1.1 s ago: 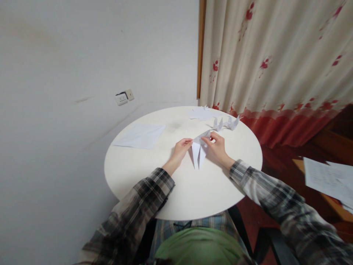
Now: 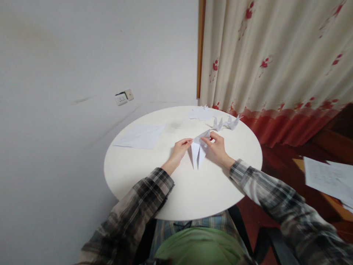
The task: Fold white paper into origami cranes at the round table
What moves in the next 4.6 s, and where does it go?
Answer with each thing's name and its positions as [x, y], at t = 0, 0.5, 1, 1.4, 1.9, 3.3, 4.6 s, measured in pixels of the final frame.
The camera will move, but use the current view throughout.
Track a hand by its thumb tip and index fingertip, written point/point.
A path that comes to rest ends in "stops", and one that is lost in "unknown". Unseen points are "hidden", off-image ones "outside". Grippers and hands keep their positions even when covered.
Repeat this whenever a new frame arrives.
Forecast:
right hand: [203, 138]/[205, 142] [202, 139]/[204, 142] [202, 139]/[204, 142] [202, 139]/[204, 143] [201, 140]/[203, 144] [197, 146]/[200, 148] [203, 138]/[205, 142]

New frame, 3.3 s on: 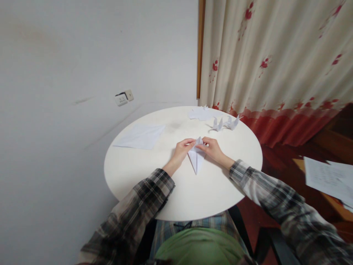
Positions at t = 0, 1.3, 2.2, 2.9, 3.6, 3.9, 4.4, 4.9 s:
partly folded white origami paper: [196, 154] [198, 148] [200, 146] [199, 145] [197, 149] [194, 144] [194, 144] [192, 146]
left hand: [196, 143]/[196, 141] [192, 143]/[192, 141] [194, 146]/[192, 141] [197, 148]/[194, 143] [196, 145]/[195, 144] [190, 141]/[190, 142] [190, 141]/[188, 138] [192, 143]/[190, 136]
right hand: [197, 146]/[199, 148] [202, 139]/[205, 142] [205, 137]/[207, 140] [205, 136]/[207, 140] [200, 140]/[201, 140] [202, 139]/[201, 139] [200, 142]/[201, 142] [198, 144]/[200, 142]

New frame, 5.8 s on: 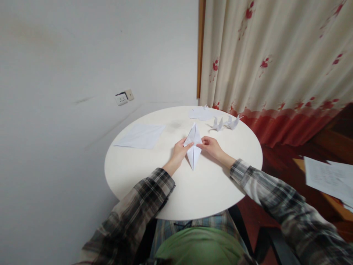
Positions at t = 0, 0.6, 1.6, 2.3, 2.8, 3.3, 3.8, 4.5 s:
partly folded white origami paper: [194, 146] [194, 147] [194, 149] [192, 157] [193, 163] [195, 160] [194, 155] [193, 152]
left hand: [195, 143]/[193, 140] [196, 145]/[193, 142] [197, 146]/[195, 143] [196, 144]/[196, 145] [202, 151]/[200, 154] [202, 152]/[201, 152] [197, 146]/[197, 147] [194, 144]/[194, 144]
right hand: [197, 145]/[200, 145] [198, 146]/[200, 145] [198, 145]/[200, 146] [196, 145]/[201, 152] [197, 146]/[201, 148] [200, 141]/[204, 144] [197, 143]/[200, 144] [196, 145]/[202, 150]

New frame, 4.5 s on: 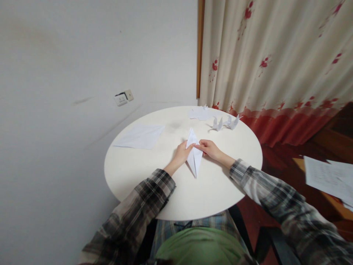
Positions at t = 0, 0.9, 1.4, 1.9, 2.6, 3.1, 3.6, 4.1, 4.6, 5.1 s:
partly folded white origami paper: [194, 152] [193, 152] [194, 152] [196, 147] [196, 145] [196, 145] [195, 144] [194, 145] stops
right hand: [196, 146]/[202, 150] [196, 146]/[203, 150] [196, 146]/[203, 149] [199, 141]/[204, 146] [199, 140]/[203, 145] [199, 142]/[200, 145] [200, 142]/[202, 147] [199, 141]/[202, 147] [201, 139]/[202, 147] [202, 137]/[202, 145]

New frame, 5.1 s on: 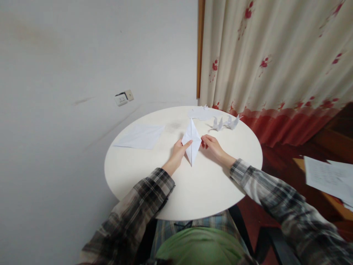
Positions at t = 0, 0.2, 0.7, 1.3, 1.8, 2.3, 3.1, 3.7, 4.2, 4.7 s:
partly folded white origami paper: [192, 142] [192, 142] [194, 145] [197, 145] [197, 145] [198, 141] [195, 147] [192, 150] [197, 150] [195, 150]
left hand: [193, 141]/[192, 139] [193, 142]/[192, 139] [195, 142]/[192, 141] [197, 143]/[194, 144] [195, 142]/[194, 143] [198, 147]/[193, 138] [190, 147]/[188, 150] [186, 146]/[187, 144] [195, 158]/[197, 152] [194, 153]/[196, 151]
right hand: [202, 137]/[202, 144] [201, 138]/[202, 144] [198, 143]/[197, 144] [198, 144]/[197, 144] [198, 145]/[197, 144] [200, 144]/[201, 137] [215, 130]/[210, 137] [204, 147]/[204, 147] [204, 146]/[204, 146] [196, 156]/[196, 151]

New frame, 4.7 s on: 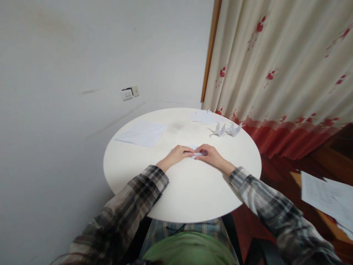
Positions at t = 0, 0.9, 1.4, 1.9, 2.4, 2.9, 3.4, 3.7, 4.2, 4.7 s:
right hand: [196, 158]/[196, 153] [198, 154]/[196, 154] [197, 153]/[197, 153] [197, 154]/[197, 155] [199, 156]/[198, 156] [200, 156]/[198, 156] [201, 158]/[198, 155] [201, 158]/[197, 153] [200, 152]/[200, 154] [203, 152]/[197, 152]

